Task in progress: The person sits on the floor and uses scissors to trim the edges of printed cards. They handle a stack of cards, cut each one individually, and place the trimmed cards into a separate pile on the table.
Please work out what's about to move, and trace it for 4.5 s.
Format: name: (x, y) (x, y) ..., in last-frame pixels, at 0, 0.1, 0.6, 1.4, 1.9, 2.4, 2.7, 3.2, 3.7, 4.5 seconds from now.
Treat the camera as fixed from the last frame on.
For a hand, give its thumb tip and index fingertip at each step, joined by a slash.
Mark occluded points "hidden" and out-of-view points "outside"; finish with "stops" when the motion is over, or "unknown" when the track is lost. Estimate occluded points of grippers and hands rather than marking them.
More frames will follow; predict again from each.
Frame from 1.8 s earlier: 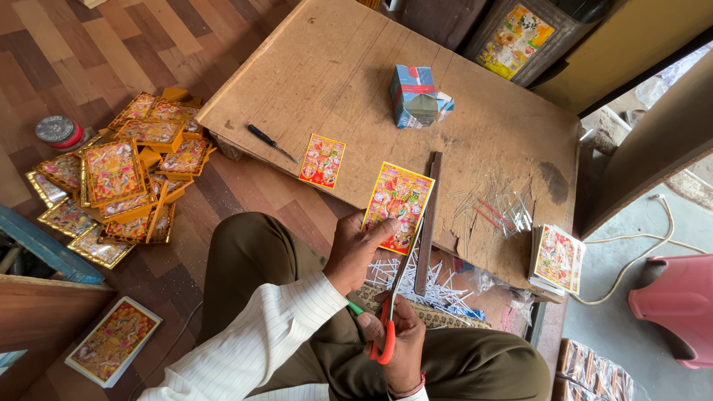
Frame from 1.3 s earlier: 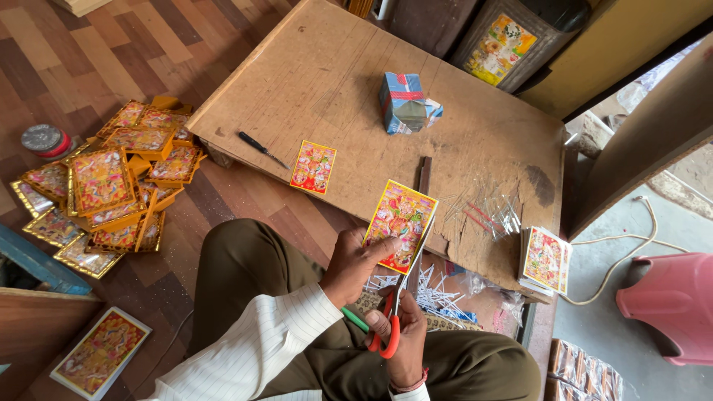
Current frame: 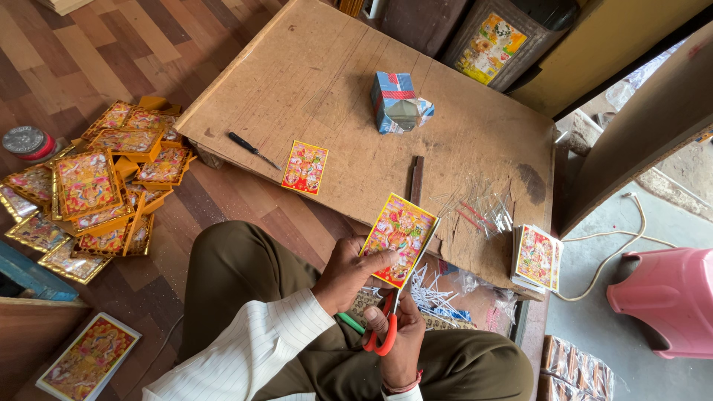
orange-handled scissors: (399, 292) (401, 293) (478, 277) (559, 249) (417, 273) (450, 204) (452, 199) (435, 203) (436, 195) (431, 194)
colourful printed deity card: (399, 239) (400, 244) (324, 183) (308, 165) stops
colourful printed deity card: (538, 257) (538, 257) (538, 257) (537, 244) (392, 244) (396, 176) (413, 185) (414, 179) (405, 176) (387, 146)
colourful printed deity card: hidden hidden hidden hidden hidden (390, 167) (412, 182) (394, 165) (375, 162) (375, 162)
left hand: (394, 254)/(401, 252) (394, 257)/(402, 254) (322, 192)/(321, 186) (308, 176)/(300, 164) (376, 217)/(379, 238) (374, 183)/(375, 180) (386, 209)/(388, 217) (382, 202)/(378, 206) (393, 204)/(395, 206) (390, 167)/(391, 173)
right hand: (369, 307)/(379, 292) (372, 305)/(383, 287) (448, 286)/(458, 280) (542, 269)/(554, 260) (426, 286)/(424, 259) (421, 211)/(438, 198) (425, 212)/(440, 201) (411, 215)/(423, 205) (412, 213)/(423, 197) (418, 209)/(416, 200)

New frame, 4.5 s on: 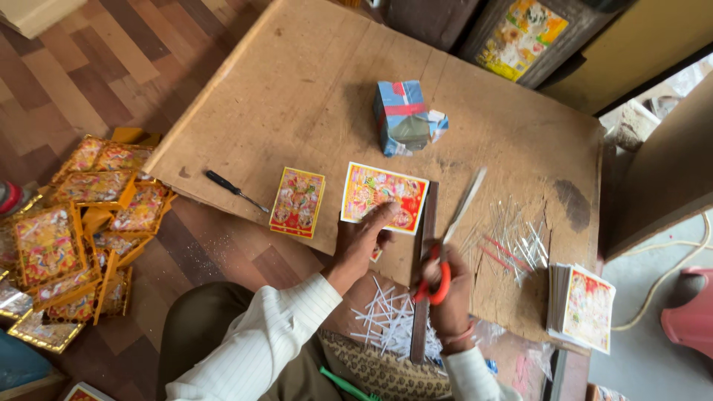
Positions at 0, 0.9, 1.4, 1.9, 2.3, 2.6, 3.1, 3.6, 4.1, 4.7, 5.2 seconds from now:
orange-handled scissors: (444, 243) (400, 262) (400, 261) (400, 261) (400, 261) (410, 254) (412, 253) (470, 240) (410, 258) (401, 263) (400, 265)
colourful printed deity card: (384, 198) (373, 186) (372, 186) (372, 185) (372, 186) (385, 195) (387, 197) (422, 229) (393, 191) (385, 184) (386, 185)
left hand: (393, 208)/(396, 211) (383, 196)/(385, 188) (384, 196)/(385, 189) (385, 195)/(384, 187) (384, 195)/(386, 188) (396, 206)/(398, 199) (397, 209)/(400, 201) (412, 248)/(418, 241) (390, 204)/(390, 202) (387, 199)/(389, 194) (388, 199)/(390, 194)
right hand: (428, 266)/(427, 246) (379, 283)/(383, 267) (378, 282)/(382, 267) (376, 280)/(384, 267) (376, 281)/(385, 266) (386, 274)/(394, 260) (385, 272)/(394, 262) (438, 256)/(450, 241) (397, 285)/(393, 262) (379, 288)/(385, 271) (380, 290)/(384, 272)

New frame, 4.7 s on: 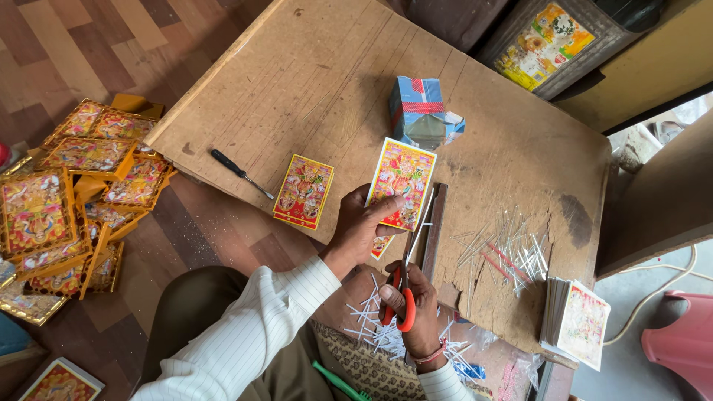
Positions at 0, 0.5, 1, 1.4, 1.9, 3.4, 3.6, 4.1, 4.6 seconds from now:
orange-handled scissors: (404, 265) (404, 267) (404, 268) (405, 267) (422, 263) (491, 248) (481, 249) (402, 263) (406, 264)
colourful printed deity card: (401, 184) (402, 184) (403, 184) (404, 183) (420, 203) (434, 225) (427, 223) (387, 178) (389, 181)
left hand: (398, 199)/(399, 194) (399, 199)/(400, 193) (399, 199)/(401, 193) (401, 198)/(403, 191) (414, 218)/(417, 210) (395, 199)/(399, 193) (430, 236)/(432, 226) (395, 194)/(399, 187) (399, 196)/(401, 187)
right hand: (381, 289)/(387, 271) (382, 291)/(386, 272) (376, 289)/(386, 274) (376, 287)/(388, 273) (393, 278)/(403, 265) (454, 258)/(465, 249) (445, 257)/(456, 248) (379, 288)/(384, 269) (379, 283)/(387, 269)

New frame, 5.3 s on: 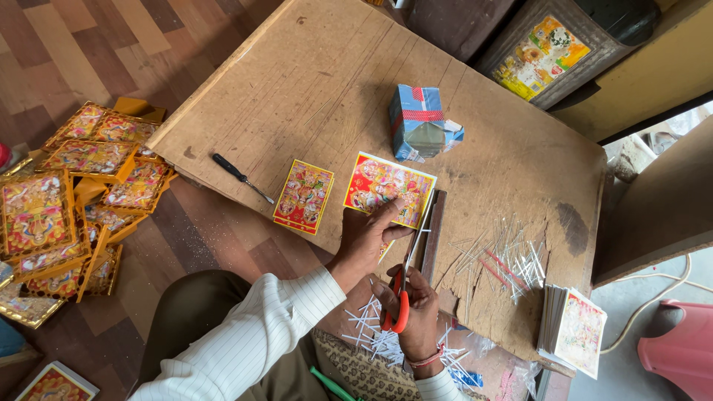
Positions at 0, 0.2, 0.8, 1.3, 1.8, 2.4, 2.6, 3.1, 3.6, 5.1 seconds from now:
orange-handled scissors: (404, 271) (404, 271) (415, 267) (474, 255) (404, 271) (400, 273) (400, 273) (402, 272) (401, 274) (432, 264)
colourful printed deity card: (390, 190) (390, 190) (402, 204) (430, 239) (399, 191) (400, 192) (400, 193) (401, 194) (401, 193) (404, 211)
left hand: (398, 204)/(399, 196) (398, 204)/(399, 198) (410, 217)/(411, 208) (416, 242)/(420, 240) (395, 201)/(400, 198) (398, 202)/(402, 200) (399, 203)/(402, 201) (399, 203)/(403, 202) (400, 203)/(402, 203) (402, 221)/(405, 218)
right hand: (375, 286)/(386, 278) (375, 287)/(387, 277) (383, 283)/(396, 274) (436, 266)/(450, 255) (388, 298)/(386, 277) (375, 297)/(382, 280) (373, 296)/(382, 279) (371, 294)/(384, 281) (370, 295)/(382, 282) (403, 276)/(410, 271)

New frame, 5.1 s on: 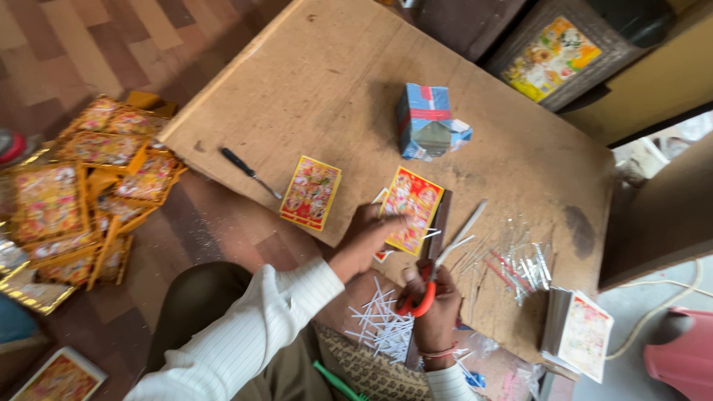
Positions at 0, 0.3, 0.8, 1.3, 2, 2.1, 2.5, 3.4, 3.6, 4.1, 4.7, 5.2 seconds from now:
orange-handled scissors: (437, 263) (447, 262) (454, 264) (469, 260) (477, 257) (487, 253) (415, 264) (413, 266) (413, 266) (414, 268) (429, 263) (470, 258)
colourful printed deity card: (410, 209) (323, 184) (312, 193) stops
colourful printed deity card: (382, 228) (382, 228) (395, 260) (399, 298) (437, 263) (426, 222) (414, 179) (402, 186) (402, 186) (403, 187) (417, 201) (418, 212)
left hand: (408, 219)/(411, 216) (322, 192)/(303, 174) (364, 278)/(371, 247) (380, 239)/(379, 242) (413, 256)/(410, 261) (408, 231)/(409, 234) (409, 194)/(411, 195) (405, 204)/(406, 204) (405, 206)/(407, 203) (407, 205)/(412, 204) (417, 220)/(422, 221) (416, 225)/(422, 220)
right hand: (408, 273)/(414, 269) (417, 273)/(423, 267) (422, 273)/(427, 269) (438, 275)/(445, 259) (451, 272)/(460, 254) (452, 270)/(457, 255) (399, 292)/(394, 268) (386, 284)/(394, 270) (386, 283)/(395, 270) (386, 285)/(396, 270) (400, 279)/(410, 264) (435, 268)/(446, 254)

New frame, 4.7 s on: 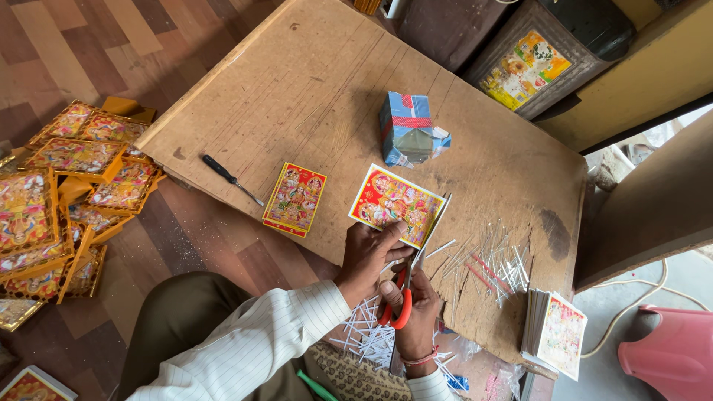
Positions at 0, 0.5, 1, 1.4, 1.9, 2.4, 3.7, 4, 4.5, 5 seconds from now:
orange-handled scissors: (411, 267) (451, 261) (469, 263) (451, 261) (395, 272) (386, 275) (388, 275) (401, 272) (406, 274) (409, 276)
colourful printed deity card: (397, 205) (398, 215) (408, 232) (418, 236) (375, 182) (384, 191) (387, 194) (402, 211) (406, 220) (408, 227)
left hand: (399, 224)/(404, 225) (399, 230)/(404, 225) (408, 253)/(416, 257) (411, 250)/(415, 247) (376, 200)/(379, 193) (384, 206)/(386, 200) (386, 208)/(388, 203) (399, 227)/(401, 222) (402, 233)/(404, 231) (403, 240)/(406, 234)
right hand: (383, 284)/(393, 268) (417, 271)/(428, 258) (437, 271)/(447, 262) (418, 263)/(433, 253) (374, 303)/(372, 277) (360, 301)/(368, 279) (357, 297)/(369, 283) (375, 290)/(381, 277) (378, 286)/(387, 277) (380, 285)/(388, 277)

